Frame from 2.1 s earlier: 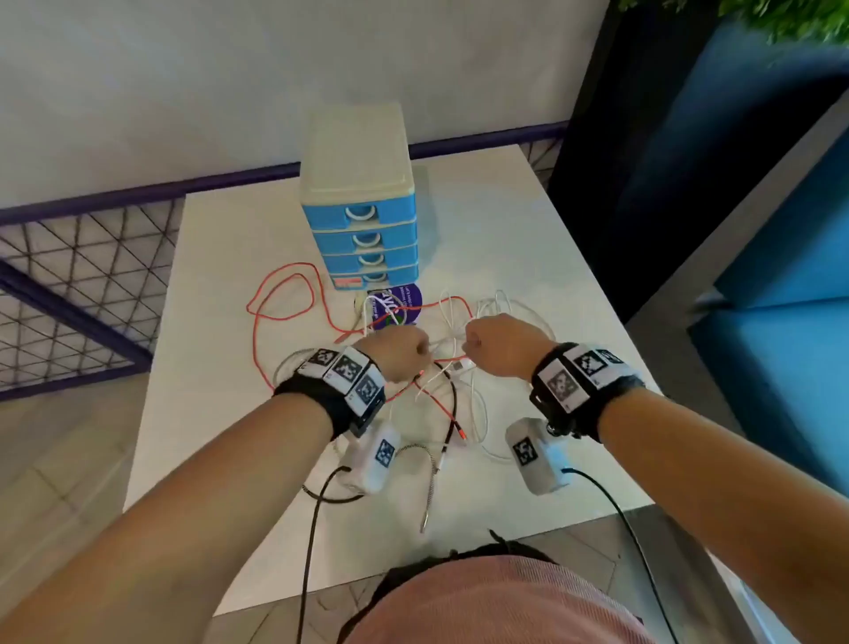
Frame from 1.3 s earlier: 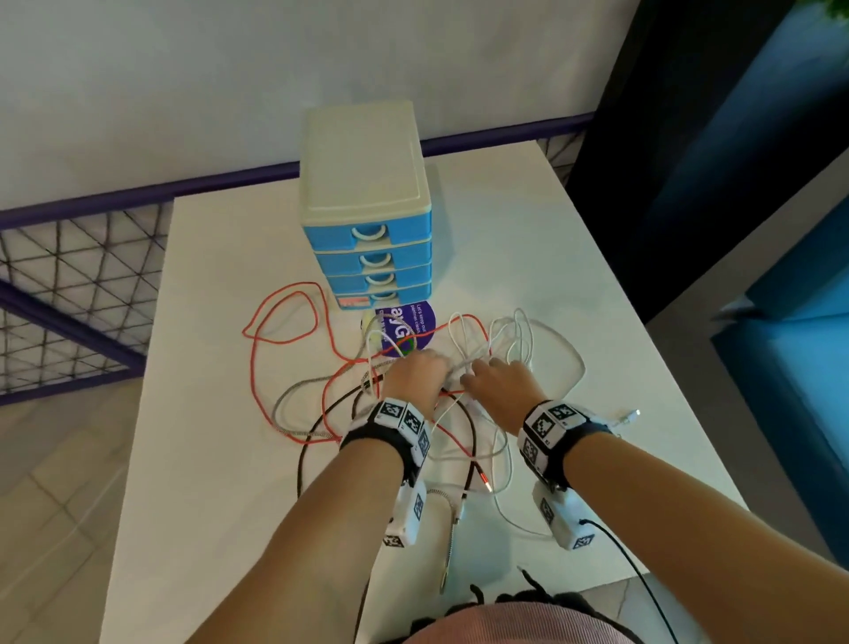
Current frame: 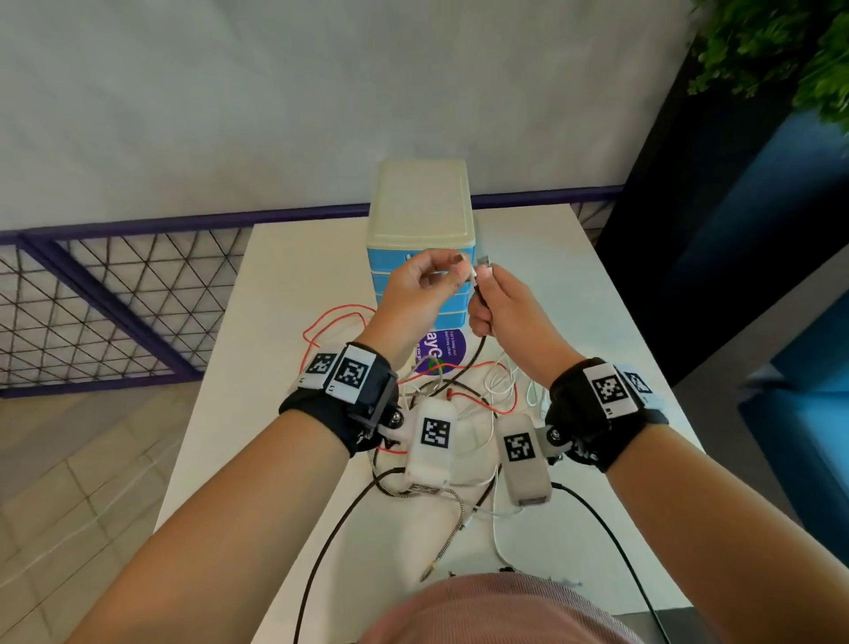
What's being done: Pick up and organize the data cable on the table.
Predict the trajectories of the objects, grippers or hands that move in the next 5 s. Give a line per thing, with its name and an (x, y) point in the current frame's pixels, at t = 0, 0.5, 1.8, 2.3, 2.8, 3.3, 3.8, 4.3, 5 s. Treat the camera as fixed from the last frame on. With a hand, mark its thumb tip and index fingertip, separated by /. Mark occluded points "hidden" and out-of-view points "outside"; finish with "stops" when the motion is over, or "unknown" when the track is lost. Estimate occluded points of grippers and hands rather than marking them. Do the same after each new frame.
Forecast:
bunch of red, white and black data cables: (458, 378) (450, 387) (438, 389) (446, 393) (449, 387) (451, 377) (445, 377) (444, 385) (445, 385)
left hand: (464, 263)/(468, 259) (434, 267)/(456, 286) (353, 221)/(372, 243) (369, 229)/(388, 253) (390, 227)/(408, 252) (420, 221)/(438, 245) (437, 252)/(449, 276) (407, 248)/(467, 306) (434, 256)/(398, 244)
right hand: (479, 269)/(463, 291) (437, 322)/(448, 350) (411, 301)/(398, 299) (560, 398)/(545, 390) (546, 374)/(538, 372) (487, 260)/(481, 233) (472, 238)/(450, 243) (440, 262)/(421, 295) (436, 269)/(427, 289)

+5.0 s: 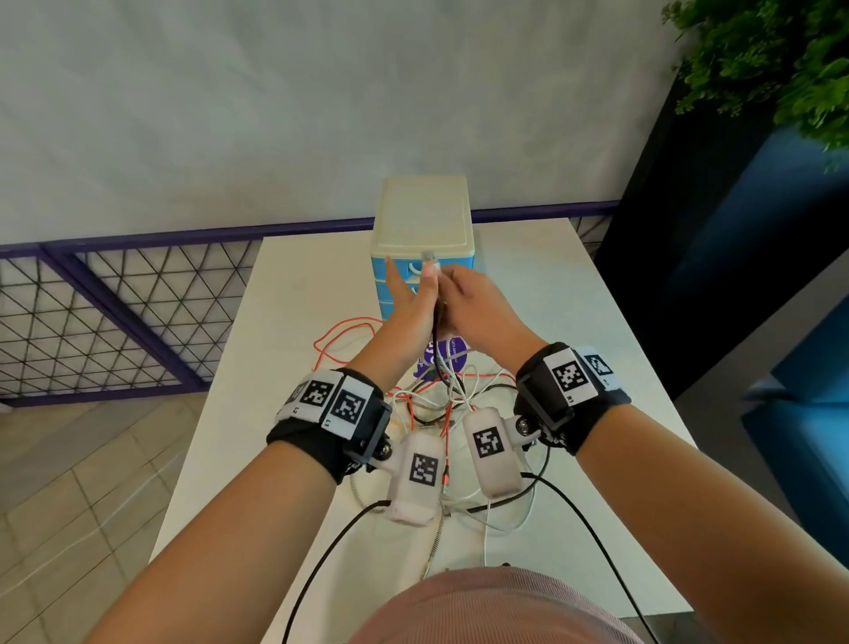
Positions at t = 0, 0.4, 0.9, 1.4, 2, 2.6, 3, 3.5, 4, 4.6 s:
bunch of red, white and black data cables: (444, 385) (448, 385) (444, 396) (448, 409) (456, 398) (465, 398) (442, 398) (459, 390) (442, 376) (441, 388)
left hand: (434, 262)/(400, 252) (449, 300)/(461, 327) (468, 315)/(467, 353) (473, 372)/(453, 393) (449, 382)/(447, 382) (480, 424)/(460, 361) (434, 467)/(444, 467) (451, 414)/(447, 408) (458, 282)/(457, 276) (409, 345)/(414, 368)
right hand: (436, 274)/(427, 293) (486, 251)/(458, 270) (493, 261)/(476, 280) (502, 266)/(487, 288) (530, 246)/(519, 271) (511, 246)/(503, 277) (521, 256)/(507, 282) (510, 257)/(500, 274) (461, 277)/(445, 283) (477, 279)/(466, 295)

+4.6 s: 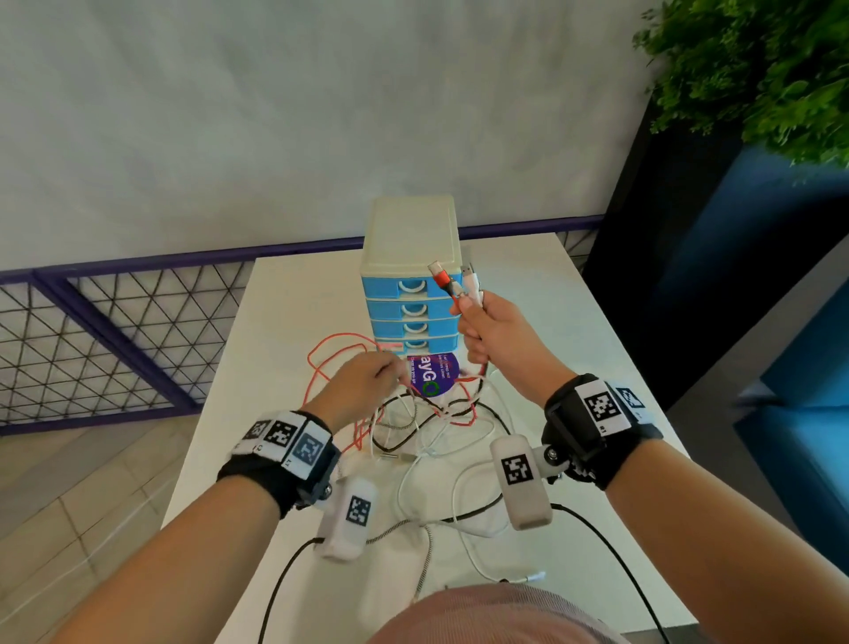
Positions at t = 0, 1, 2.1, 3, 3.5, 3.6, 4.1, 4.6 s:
bunch of red, white and black data cables: (431, 405) (459, 402) (441, 398) (433, 397) (438, 404) stops
left hand: (399, 363)/(404, 386) (473, 378)/(476, 379) (382, 294)/(404, 298) (418, 285)/(430, 289) (394, 351)/(392, 375) (365, 327)/(370, 351) (393, 353)/(396, 346) (377, 340)/(360, 355)
right hand: (463, 297)/(453, 313) (468, 282)/(459, 301) (466, 307)/(475, 333) (429, 322)/(466, 336) (503, 266)/(510, 290) (503, 280)/(514, 303) (490, 294)/(514, 312) (491, 293)/(514, 309)

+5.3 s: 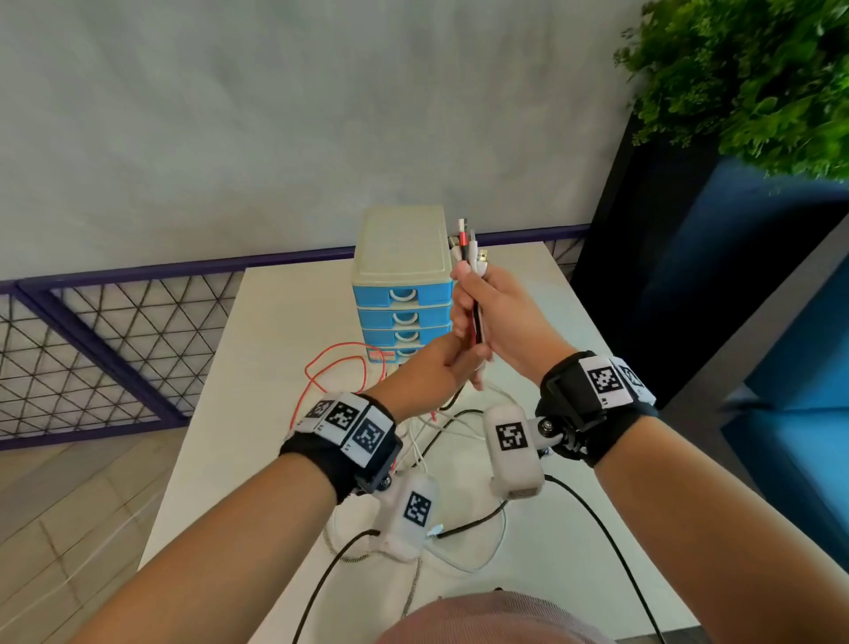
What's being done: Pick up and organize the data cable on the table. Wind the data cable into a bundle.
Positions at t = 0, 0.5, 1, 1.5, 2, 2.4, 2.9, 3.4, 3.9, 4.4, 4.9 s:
bunch of red, white and black data cables: (451, 398) (449, 384) (443, 407) (435, 392) (441, 376) (434, 352) (407, 353) (406, 342) (413, 406) (417, 392) (417, 398)
left hand: (488, 345)/(490, 365) (464, 377)/(459, 396) (443, 425)/(428, 442) (430, 434)/(427, 388) (480, 351)/(476, 342) (450, 322)/(458, 338) (372, 252)/(391, 272) (289, 192)/(305, 193) (379, 310)/(389, 327) (432, 334)/(431, 384) (425, 361)/(426, 381)
right hand: (458, 264)/(458, 286) (492, 247)/(487, 274) (505, 233)/(490, 257) (500, 196)/(489, 225) (497, 218)/(483, 244) (509, 226)/(452, 260) (405, 389)/(407, 390) (431, 408)/(447, 423) (453, 378)/(447, 383) (434, 365)/(435, 367) (430, 364)/(430, 366)

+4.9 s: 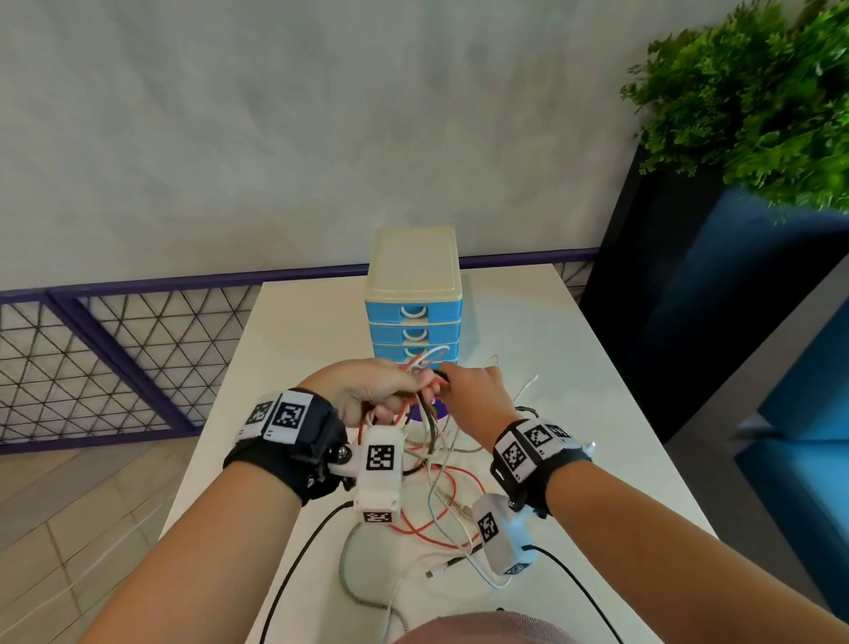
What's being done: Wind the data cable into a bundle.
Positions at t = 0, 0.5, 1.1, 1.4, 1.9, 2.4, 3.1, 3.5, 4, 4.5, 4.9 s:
bunch of red, white and black data cables: (424, 412) (409, 377) (387, 338) (385, 333) (400, 363) (382, 317) (375, 315) (368, 281) (349, 266) (392, 343) (386, 337)
left hand: (433, 376)/(433, 395) (390, 297)/(396, 323) (343, 244)/(339, 275) (339, 239)/(335, 273) (377, 279)/(383, 305) (343, 214)/(350, 243) (319, 214)/(328, 248) (297, 165)/(305, 205) (256, 139)/(266, 180) (401, 262)/(409, 305) (369, 238)/(376, 278)
right hand: (438, 380)/(438, 381) (443, 393)/(448, 389) (475, 410)/(497, 418) (481, 409)/(503, 424) (476, 429)/(452, 349) (432, 388)/(431, 390) (470, 422)/(484, 422) (474, 424)/(490, 439) (491, 446)/(509, 441) (461, 286)/(442, 292) (437, 250)/(397, 287)

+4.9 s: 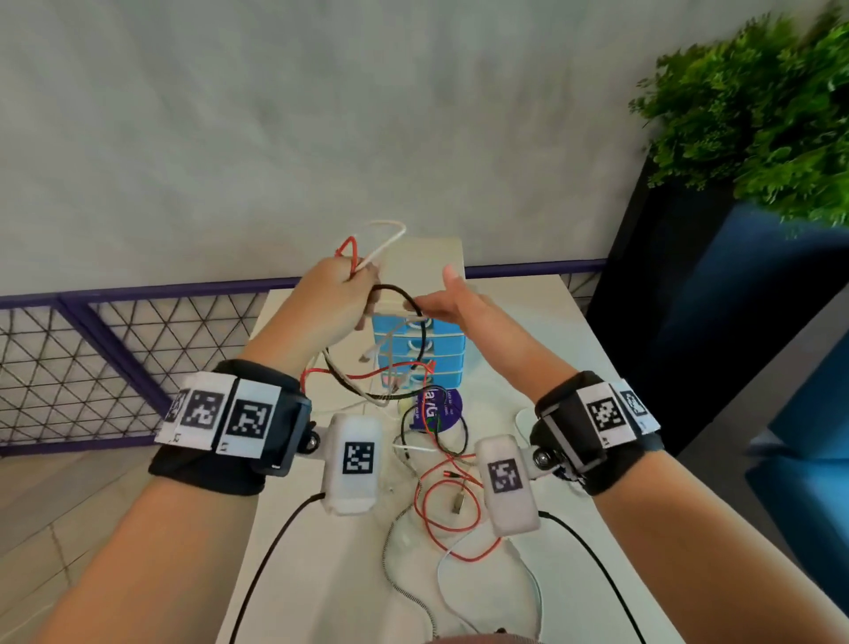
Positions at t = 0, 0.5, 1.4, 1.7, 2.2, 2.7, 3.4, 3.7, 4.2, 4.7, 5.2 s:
bunch of red, white and black data cables: (391, 352) (401, 372) (445, 427) (446, 430) (447, 421) (454, 427) (470, 438) (463, 406) (469, 412) (472, 423) (451, 402)
left hand: (376, 252)/(382, 292) (388, 275)/(392, 308) (456, 406)/(440, 431) (454, 406)/(442, 408) (451, 281)/(461, 252) (472, 307)/(463, 303) (469, 420)/(471, 372) (484, 493)/(475, 490) (466, 484)/(463, 478) (464, 411)/(467, 415) (425, 263)/(422, 248)
right hand: (444, 266)/(403, 301) (411, 292)/(391, 345) (473, 294)/(464, 303) (466, 296)/(455, 301) (431, 322)/(421, 330) (465, 261)/(452, 274) (532, 273)/(527, 281) (531, 258)/(526, 267) (512, 278)/(500, 286) (465, 316)/(455, 333) (439, 279)/(427, 298)

